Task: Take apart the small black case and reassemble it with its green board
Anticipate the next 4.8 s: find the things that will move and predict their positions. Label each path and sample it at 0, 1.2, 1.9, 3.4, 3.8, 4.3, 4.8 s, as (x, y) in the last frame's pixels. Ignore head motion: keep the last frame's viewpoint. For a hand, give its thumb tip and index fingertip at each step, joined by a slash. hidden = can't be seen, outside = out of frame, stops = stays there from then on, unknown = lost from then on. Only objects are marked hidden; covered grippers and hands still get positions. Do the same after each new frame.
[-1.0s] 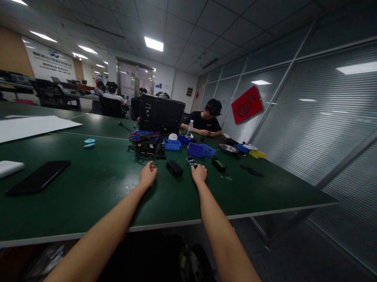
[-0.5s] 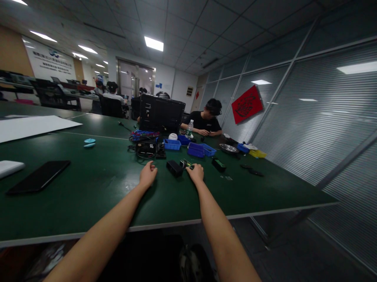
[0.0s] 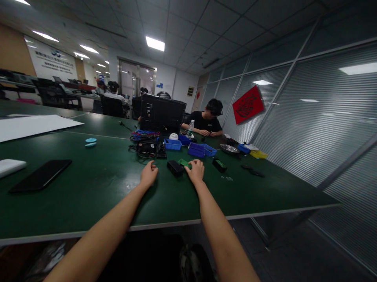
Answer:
small black case: (175, 168) (169, 169) (170, 172) (178, 168) (184, 167) (180, 166) (171, 167)
left hand: (156, 168)/(154, 161) (165, 174)/(164, 172) (166, 178)/(165, 164) (163, 174)/(160, 162) stops
right hand: (187, 166)/(189, 164) (184, 169)/(186, 163) (186, 169)/(188, 165) (180, 171)/(184, 166) (188, 166)/(190, 166) (182, 172)/(186, 165) (171, 171)/(174, 166)

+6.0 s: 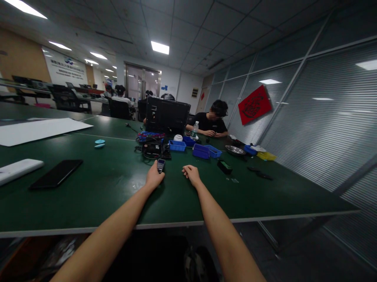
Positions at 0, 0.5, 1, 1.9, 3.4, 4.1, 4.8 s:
small black case: (161, 166) (141, 163) (100, 161) (151, 166) (194, 164) (188, 166) (195, 165)
left hand: (162, 173)/(158, 160) (144, 169)/(135, 158) (107, 165)/(93, 158) (153, 171)/(148, 161) (168, 178)/(168, 165) stops
right hand: (185, 167)/(183, 169) (186, 167)/(185, 168) (186, 167)/(185, 168) (186, 167)/(184, 169) (196, 166)/(200, 168) (188, 169)/(193, 167) (196, 165)/(203, 166)

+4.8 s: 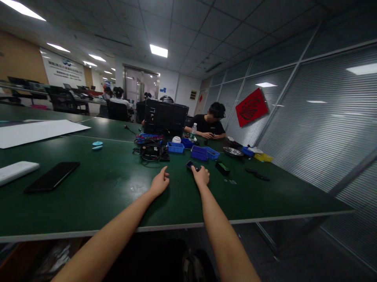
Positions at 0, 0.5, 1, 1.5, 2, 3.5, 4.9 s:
small black case: (193, 167) (198, 167) (203, 160) (183, 168) (181, 167) (172, 178) (172, 176)
green circuit board: hidden hidden (200, 167) (200, 167) (200, 167) (189, 168) (180, 164)
right hand: (194, 167)/(201, 167) (201, 166)/(206, 169) (201, 163)/(208, 161) (186, 172)/(187, 163) (184, 170)/(185, 168) (192, 168)/(197, 166) (185, 168)/(184, 163)

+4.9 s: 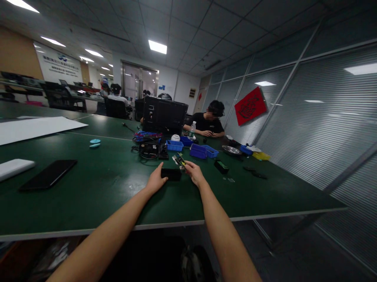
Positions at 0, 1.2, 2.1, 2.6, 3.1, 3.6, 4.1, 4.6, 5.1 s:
small black case: (171, 174) (172, 175) (191, 167) (191, 167) (183, 167) (179, 167) (174, 167) (163, 165) (162, 165)
green circuit board: (180, 162) (173, 172) hidden hidden hidden hidden hidden hidden hidden
left hand: (166, 178)/(163, 162) (165, 178)/(163, 162) (166, 178)/(164, 164) (167, 178)/(165, 164) (167, 178)/(165, 165) (167, 177)/(165, 165) (163, 174)/(164, 165) (160, 167)/(159, 163) (159, 172)/(156, 164)
right hand: (185, 166)/(183, 161) (176, 175)/(176, 168) (193, 170)/(197, 166) (191, 172)/(195, 166) (180, 172)/(186, 165) (177, 172)/(183, 164) (169, 172)/(178, 164) (160, 173)/(162, 164) (175, 169)/(172, 167)

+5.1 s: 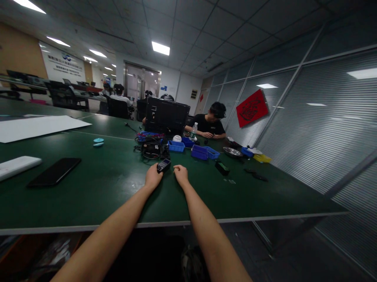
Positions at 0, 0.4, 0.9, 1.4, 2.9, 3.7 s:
small black case: (164, 165) (153, 163) (126, 160) (97, 159) (168, 170) (198, 167)
left hand: (161, 172)/(158, 164) (152, 170)/(148, 163) (129, 166)/(117, 160) (101, 166)/(87, 163) (160, 179)/(160, 181) (156, 175)/(158, 175)
right hand: (177, 170)/(173, 167) (176, 170)/(173, 168) (176, 169)/(173, 169) (176, 169)/(173, 169) (177, 166)/(173, 166) (195, 170)/(201, 168)

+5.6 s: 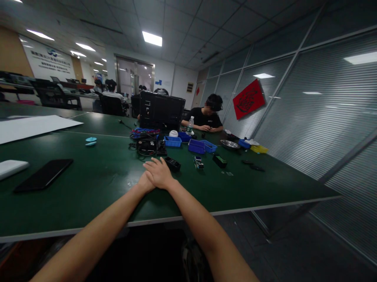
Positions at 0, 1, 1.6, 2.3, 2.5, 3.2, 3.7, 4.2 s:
small black case: (172, 164) (167, 170) (166, 173) (166, 175) (164, 172) (163, 170) stops
green circuit board: (199, 162) (199, 162) (198, 161) (191, 161) (188, 164) (188, 161) (188, 162) (185, 160)
left hand: (160, 176)/(165, 170) (160, 176)/(162, 163) (158, 175)/(162, 166) (160, 171)/(160, 169) (158, 168)/(157, 168) (160, 175)/(157, 160) stops
right hand: (146, 173)/(143, 166) (175, 162)/(175, 170) (200, 158)/(204, 160) (194, 162)/(195, 159) (196, 161)/(196, 160) (194, 159)/(194, 163) (191, 165)/(195, 162) (186, 164)/(190, 161)

